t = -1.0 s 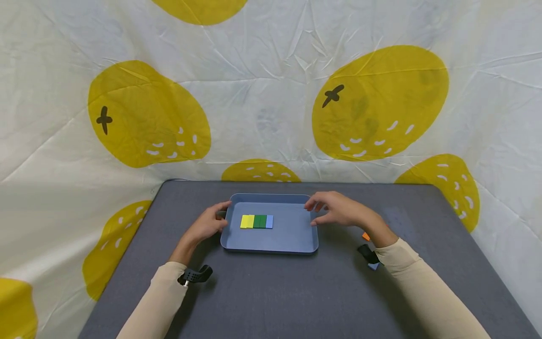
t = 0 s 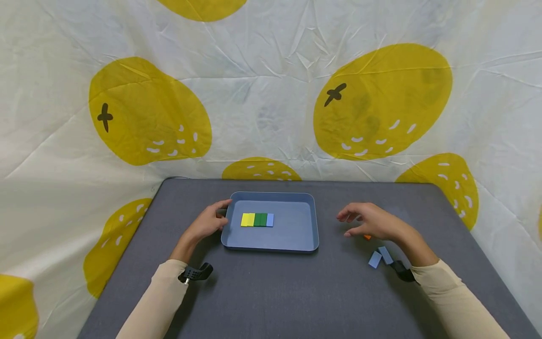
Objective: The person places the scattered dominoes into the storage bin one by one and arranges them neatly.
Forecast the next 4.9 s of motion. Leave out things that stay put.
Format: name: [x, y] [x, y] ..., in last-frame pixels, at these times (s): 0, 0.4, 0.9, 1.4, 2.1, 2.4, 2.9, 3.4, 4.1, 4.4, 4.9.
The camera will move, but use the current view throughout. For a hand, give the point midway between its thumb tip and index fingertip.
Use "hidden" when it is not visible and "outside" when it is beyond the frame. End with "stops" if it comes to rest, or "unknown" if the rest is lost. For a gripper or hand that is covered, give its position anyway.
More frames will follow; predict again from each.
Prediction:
light blue domino: [375, 260] [375, 260] [375, 260] [375, 260] [372, 258] [372, 257] [370, 253] [370, 252] [365, 247] [361, 244] [356, 238]
right hand: [348, 228] [359, 233] [373, 245] [379, 257] [375, 257] [374, 259] [374, 257] [374, 256] [369, 250] [368, 248] [361, 241]

